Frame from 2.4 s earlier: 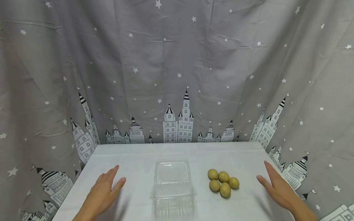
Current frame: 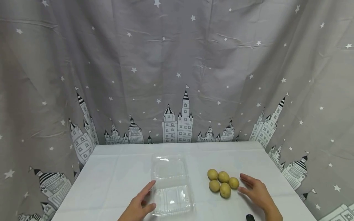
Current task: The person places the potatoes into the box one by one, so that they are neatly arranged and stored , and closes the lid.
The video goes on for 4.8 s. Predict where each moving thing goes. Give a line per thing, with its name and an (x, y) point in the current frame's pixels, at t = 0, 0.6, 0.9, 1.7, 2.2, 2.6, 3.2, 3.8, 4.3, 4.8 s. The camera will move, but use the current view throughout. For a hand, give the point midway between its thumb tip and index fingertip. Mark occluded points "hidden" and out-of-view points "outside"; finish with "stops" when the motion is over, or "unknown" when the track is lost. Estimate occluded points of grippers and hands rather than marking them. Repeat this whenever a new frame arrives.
small round yellow potato: (234, 183) (234, 183) (234, 183) (234, 183) (240, 185) (239, 182) (232, 178) (222, 178) (213, 177) (202, 177)
right hand: (231, 181) (229, 181) (228, 182) (229, 182) (234, 183) (234, 181) (226, 177) (215, 175) (206, 175) (196, 175)

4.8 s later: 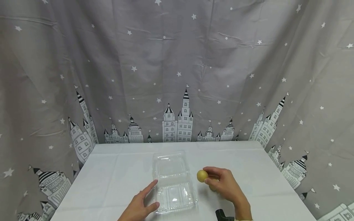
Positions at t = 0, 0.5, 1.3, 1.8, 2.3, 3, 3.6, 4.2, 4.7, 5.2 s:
small round yellow potato: (202, 176) (194, 178) (179, 186) (170, 192) (165, 198) (163, 204) stops
right hand: (196, 174) (188, 176) (172, 184) (164, 190) (159, 196) (156, 203) (157, 202) (160, 199) (170, 189) (183, 185)

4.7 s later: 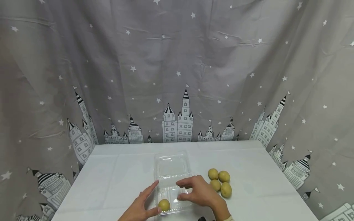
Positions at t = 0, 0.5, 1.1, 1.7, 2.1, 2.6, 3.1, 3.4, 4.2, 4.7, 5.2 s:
right hand: (170, 190) (183, 186) (198, 188) (211, 190) (216, 190) (221, 191) (224, 190) (225, 191) (224, 191) (222, 191) (221, 190)

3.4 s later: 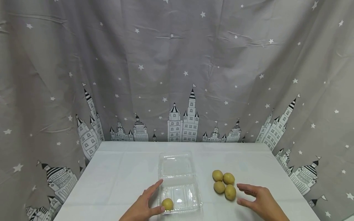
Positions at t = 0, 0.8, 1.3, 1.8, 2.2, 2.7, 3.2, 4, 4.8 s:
right hand: (229, 193) (228, 193) (226, 193) (225, 192) (224, 191) (224, 191) (226, 190) (226, 191) (219, 187)

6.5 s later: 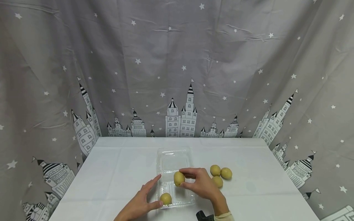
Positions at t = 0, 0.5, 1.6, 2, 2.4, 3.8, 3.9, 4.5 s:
oval yellow potato: (179, 179) (172, 182) (165, 185) stops
right hand: (173, 178) (166, 181) (158, 184) (156, 184) (158, 184) (168, 180) (169, 180) (183, 177)

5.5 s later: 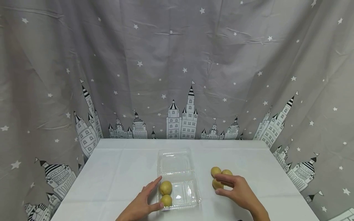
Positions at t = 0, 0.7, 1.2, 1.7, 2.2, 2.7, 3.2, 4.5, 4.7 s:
right hand: (208, 182) (221, 185) (221, 185) (219, 185) (217, 185) (215, 185) (213, 184) stops

